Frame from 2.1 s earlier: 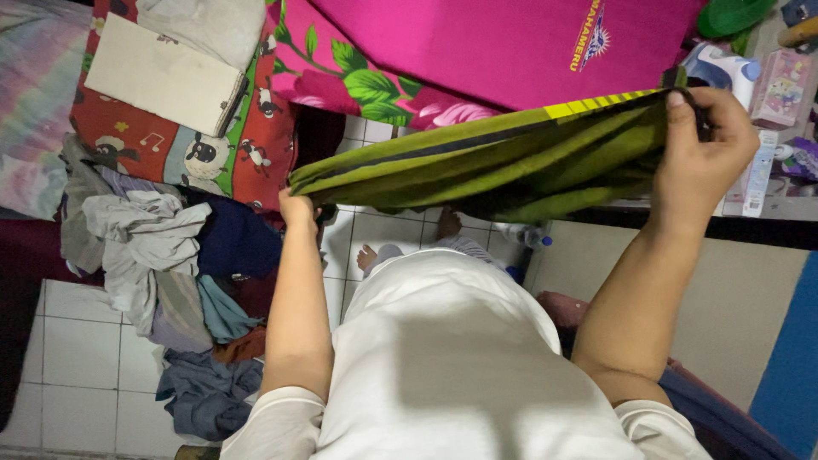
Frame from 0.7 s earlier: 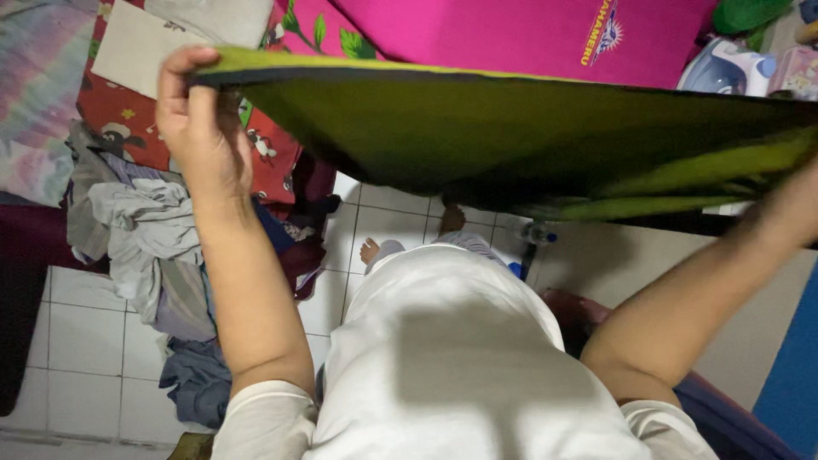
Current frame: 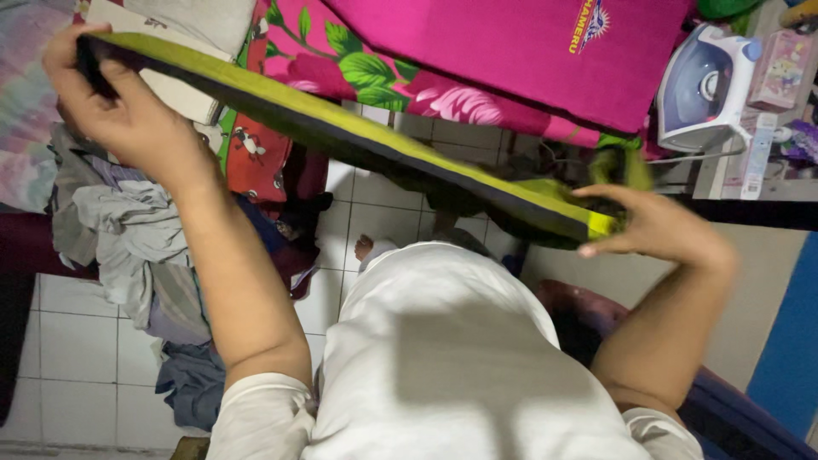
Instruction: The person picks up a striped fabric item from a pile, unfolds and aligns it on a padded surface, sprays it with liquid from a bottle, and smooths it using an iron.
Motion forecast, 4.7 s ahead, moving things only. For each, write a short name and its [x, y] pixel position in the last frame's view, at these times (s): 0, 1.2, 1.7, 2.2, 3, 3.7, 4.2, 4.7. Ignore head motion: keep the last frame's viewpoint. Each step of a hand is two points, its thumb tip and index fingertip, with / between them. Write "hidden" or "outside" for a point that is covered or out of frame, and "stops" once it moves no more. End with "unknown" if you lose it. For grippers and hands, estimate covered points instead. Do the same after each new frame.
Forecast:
green and black striped cloth: [371, 153] [461, 75] [486, 74] [465, 107] [456, 158] [527, 174] [480, 189] [570, 187]
left hand: [113, 53]/[100, 33] [115, 6]/outside outside [245, 35]/outside [422, 155]/[425, 139] [478, 164]/[485, 150] [451, 166]/[465, 151] [403, 168]/[409, 154]

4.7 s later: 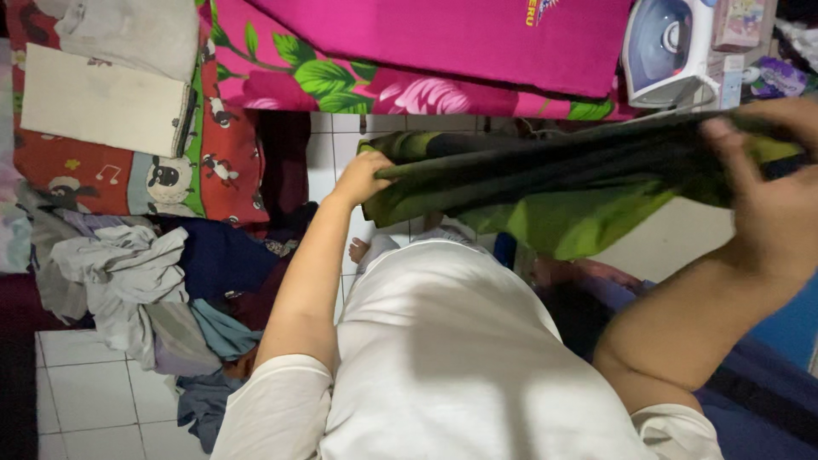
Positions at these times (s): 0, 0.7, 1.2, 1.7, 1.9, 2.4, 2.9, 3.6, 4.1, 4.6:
green and black striped cloth: [550, 185] [457, 193] [470, 177] [480, 162] [483, 159] [483, 154] [486, 158] [459, 142] [439, 155] [402, 167]
left hand: [387, 183]/[392, 168] [428, 202]/[433, 178] [356, 162]/[360, 162] [393, 149]/[385, 130] [411, 134]/[400, 123] [380, 104]/[379, 93] [381, 133]/[381, 102] [302, 114]/[304, 106] [401, 194]/[411, 188] [442, 200]/[453, 179]
right hand: [718, 143]/[741, 129] [478, 196]/[475, 178] [552, 163]/[555, 144] [546, 165]/[550, 147] [543, 172]/[548, 155] [564, 173]/[575, 156] [575, 166]/[584, 149] [622, 114]/[637, 100] [528, 124]/[533, 119] [462, 176]/[457, 163]

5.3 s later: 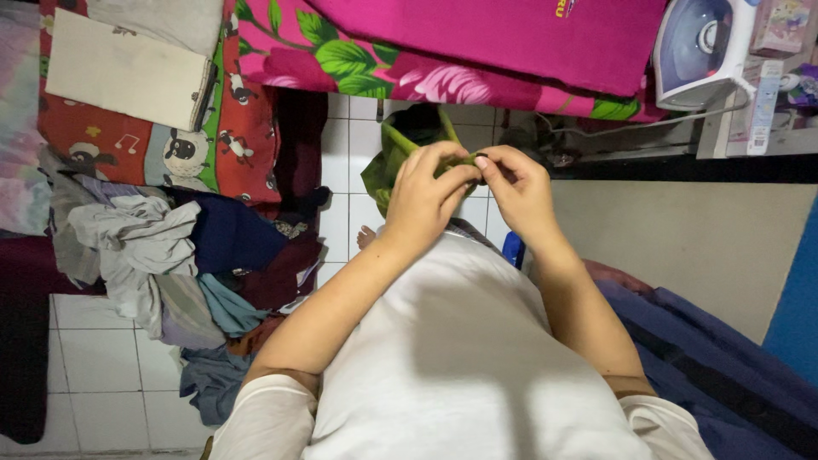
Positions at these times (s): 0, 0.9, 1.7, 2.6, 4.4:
green and black striped cloth: [406, 151] [413, 146] [497, 164] [475, 125] [535, 125]
left hand: [466, 185]/[472, 172] [464, 174]/[450, 159] [378, 205]/[372, 187] [209, 146]/[192, 129] [396, 117]/[402, 95]
right hand: [481, 161]/[478, 159] [475, 178]/[474, 165] [687, 124]/[690, 131] [799, 101]/[781, 82] [642, 126]/[728, 4]

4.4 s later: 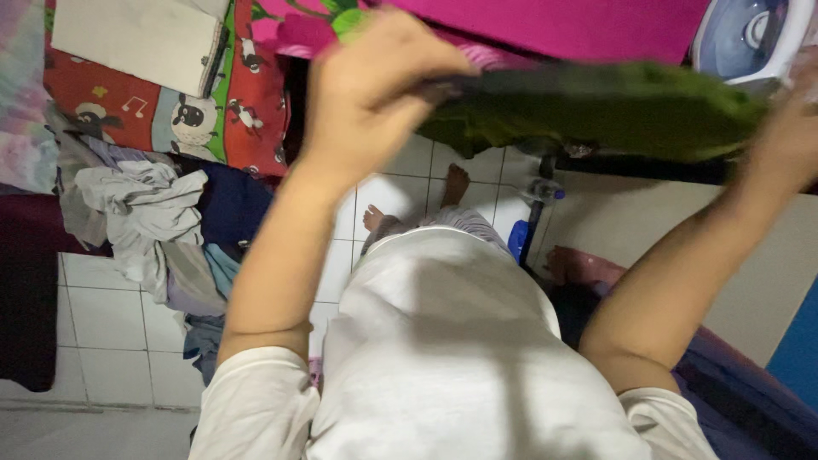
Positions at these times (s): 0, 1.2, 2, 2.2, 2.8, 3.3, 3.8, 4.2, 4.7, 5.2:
green and black striped cloth: [588, 112] [503, 167] [549, 163] [606, 147] [470, 190] [461, 188] [543, 171] [598, 164] [549, 151] [448, 173]
left hand: [440, 93]/[452, 69] [465, 146]/[475, 127] [464, 160]/[470, 145] [450, 135]/[457, 125] [486, 168]/[491, 154] [421, 171]/[439, 150] [408, 140]/[426, 125] [388, 141]/[400, 120] [463, 168]/[472, 152] [401, 173]/[402, 154]
right hand: [702, 123]/outside [549, 141]/[548, 119] [640, 143]/[643, 122] [775, 116]/[800, 105] [482, 181]/[504, 167] [483, 175]/[499, 160] [634, 148]/[654, 134] [802, 153]/outside [565, 179]/[589, 123] [487, 182]/[494, 166]

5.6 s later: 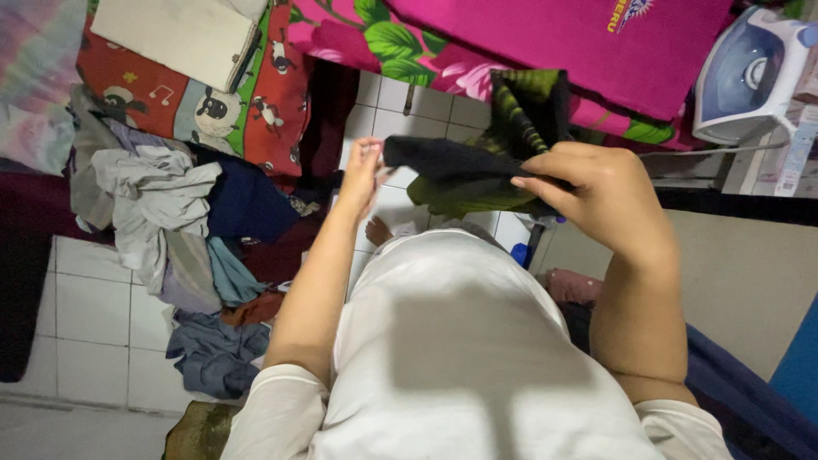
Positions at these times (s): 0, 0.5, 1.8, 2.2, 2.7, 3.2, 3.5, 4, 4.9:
green and black striped cloth: [479, 166] [522, 157] [512, 167] [512, 177] [507, 173] [496, 162] [493, 158] [493, 158] [502, 174]
left hand: [376, 146]/[381, 137] [427, 108]/[439, 106] [389, 133]/[407, 137] [412, 156]/[414, 159] [391, 130]/[397, 133] [370, 100]/[363, 72] [342, 81]/[333, 55] [468, 159]/[463, 104] [504, 165]/[510, 163]
right hand: [521, 184]/[528, 167] [562, 188]/[572, 171] [584, 189]/[592, 170] [582, 188]/[591, 171] [584, 187]/[590, 170] [587, 184]/[594, 168] [598, 174]/[606, 158] [567, 166]/[568, 123] [541, 182]/[539, 161]

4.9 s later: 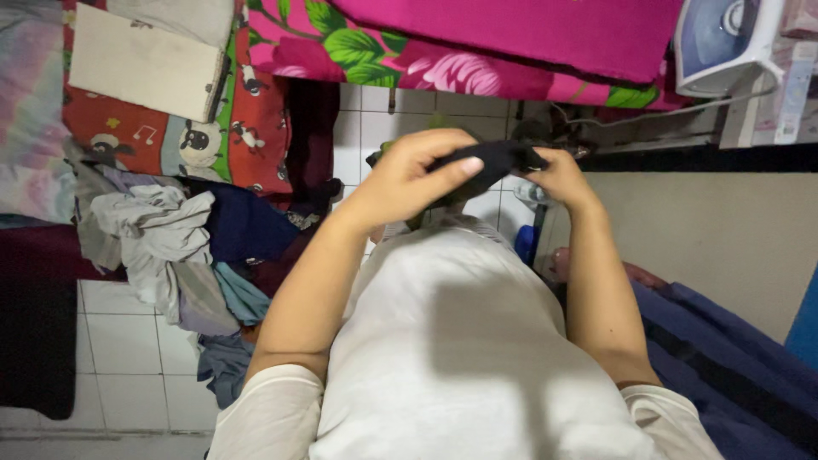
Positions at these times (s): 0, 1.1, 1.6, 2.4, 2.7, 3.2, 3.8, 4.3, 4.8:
green and black striped cloth: [479, 172] [465, 149] [432, 158] [373, 148] [348, 160] [316, 159] [296, 140] [343, 104] [438, 98]
left hand: [468, 169]/[476, 165] [463, 122]/[464, 112] [429, 124]/[432, 108] [330, 151]/[325, 134] [265, 166]/[258, 157] [134, 193]/[146, 198] [54, 156]/[86, 169] [105, 89]/[104, 97] [193, 98]/[197, 86]
right hand: [525, 173]/[520, 152] [490, 142]/[507, 123] [469, 143]/[467, 118] [383, 134]/[372, 126] [411, 115]/[401, 110] [458, 51]/[447, 45] [526, 54]/[517, 45] [609, 56]/[609, 46] [682, 61]/[688, 50]

